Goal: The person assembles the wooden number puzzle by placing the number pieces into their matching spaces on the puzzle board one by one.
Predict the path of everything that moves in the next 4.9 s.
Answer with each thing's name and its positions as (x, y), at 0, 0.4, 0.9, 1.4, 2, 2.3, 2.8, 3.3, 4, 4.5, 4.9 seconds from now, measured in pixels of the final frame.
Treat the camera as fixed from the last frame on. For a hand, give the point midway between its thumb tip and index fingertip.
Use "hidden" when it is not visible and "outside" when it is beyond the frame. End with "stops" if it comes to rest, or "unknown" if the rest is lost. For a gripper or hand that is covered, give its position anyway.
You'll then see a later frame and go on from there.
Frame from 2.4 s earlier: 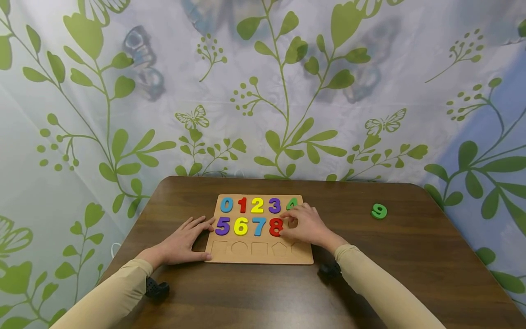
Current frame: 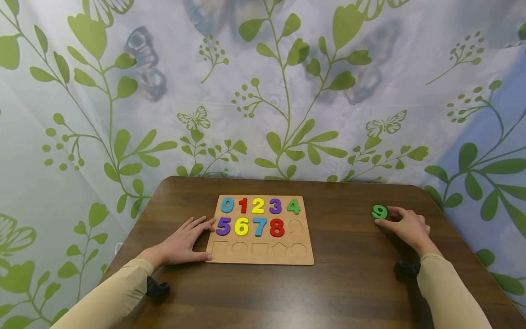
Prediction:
green number 9 piece: (380, 212) (380, 212) (380, 212) (380, 212) (380, 212) (380, 212) (380, 212) (380, 211) (380, 212) (375, 211) (367, 210)
right hand: (388, 214) (387, 214) (386, 213) (386, 214) (386, 213) (386, 213) (386, 213) (386, 213) (386, 214) (380, 213) (373, 211)

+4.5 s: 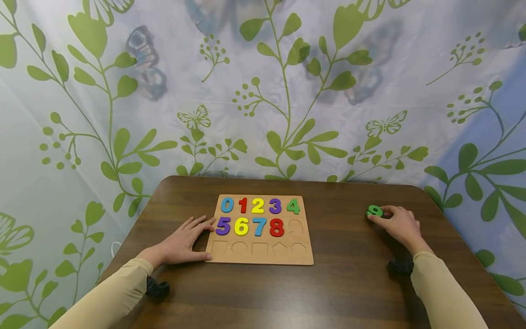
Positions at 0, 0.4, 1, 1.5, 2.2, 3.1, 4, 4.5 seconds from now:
green number 9 piece: (375, 211) (367, 210) (349, 209) (338, 211) (326, 215) (312, 221) (301, 227) (298, 226)
right hand: (380, 213) (372, 211) (354, 211) (343, 213) (330, 217) (315, 225) (305, 230) (302, 230)

